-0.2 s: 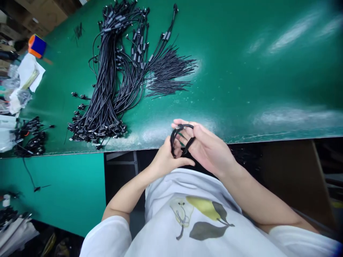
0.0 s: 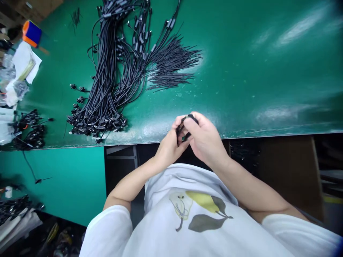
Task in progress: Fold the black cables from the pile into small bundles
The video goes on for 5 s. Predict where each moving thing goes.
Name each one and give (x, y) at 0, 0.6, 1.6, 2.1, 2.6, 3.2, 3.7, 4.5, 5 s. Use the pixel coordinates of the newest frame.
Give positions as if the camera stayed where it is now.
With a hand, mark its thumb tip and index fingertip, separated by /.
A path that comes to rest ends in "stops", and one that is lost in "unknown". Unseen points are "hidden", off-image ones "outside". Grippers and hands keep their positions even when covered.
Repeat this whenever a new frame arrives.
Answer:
black cable: (185, 126) (188, 145) (195, 142) (195, 142) (201, 147) (199, 141) (168, 129) (143, 98) (178, 67)
pile of black twist ties: (173, 63) (173, 63) (173, 63) (173, 63) (173, 63) (173, 63) (173, 63) (170, 72) (182, 69)
left hand: (191, 142)/(184, 125) (191, 149)/(195, 155) (212, 168)/(199, 162) (195, 147)/(197, 160) (198, 152)/(202, 162) (196, 147)/(194, 151) (172, 135)/(174, 141) (147, 100)/(150, 97) (180, 75)/(185, 74)
right hand: (182, 118)/(180, 124) (180, 116)/(189, 124) (189, 113)/(193, 127) (204, 102)/(191, 126) (213, 100)/(192, 131) (195, 117)/(195, 129) (184, 99)/(179, 94) (160, 62)/(164, 54) (186, 70)/(178, 63)

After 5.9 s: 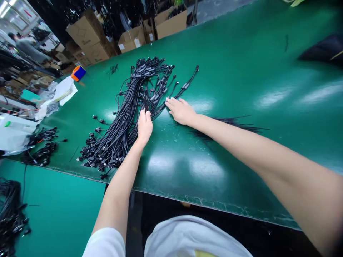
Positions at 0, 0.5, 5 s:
right hand: (170, 112)/(164, 105) (169, 103)/(168, 103) unknown

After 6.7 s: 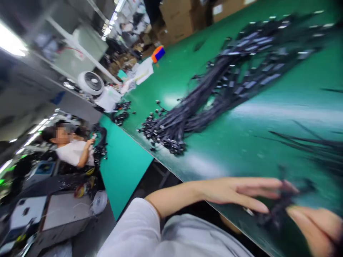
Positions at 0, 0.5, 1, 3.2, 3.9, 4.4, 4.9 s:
black cable: (281, 206) outside outside hidden hidden hidden hidden
black cable: hidden hidden hidden hidden outside (263, 220) (259, 214)
left hand: (282, 214)/(291, 179) outside (288, 231)/(288, 213) unknown

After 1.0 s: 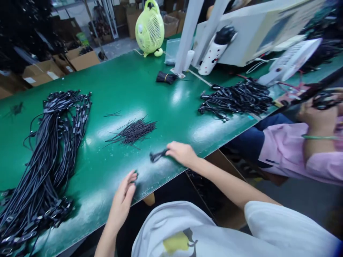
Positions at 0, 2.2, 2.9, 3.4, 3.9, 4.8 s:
black cable: hidden hidden (122, 223) (122, 193) (112, 196) (133, 194)

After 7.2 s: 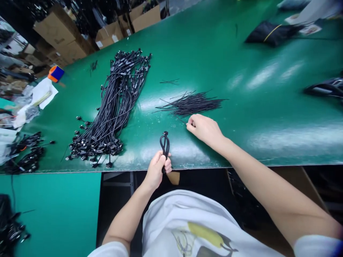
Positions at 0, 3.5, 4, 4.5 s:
black cable: (165, 148) (162, 138) (164, 152) (161, 146)
single black twist tie: (186, 124) hidden hidden (163, 148)
left hand: (168, 154)/(168, 157) (164, 144)/(164, 138) (165, 148)/(172, 147) (163, 150)/(167, 142)

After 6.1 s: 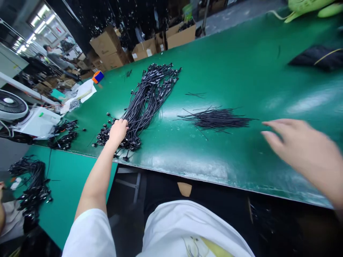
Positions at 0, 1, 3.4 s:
black cable: hidden (134, 118) (184, 138)
left hand: (128, 127)/(129, 125) (92, 158)/(95, 157) (174, 151)/(178, 151)

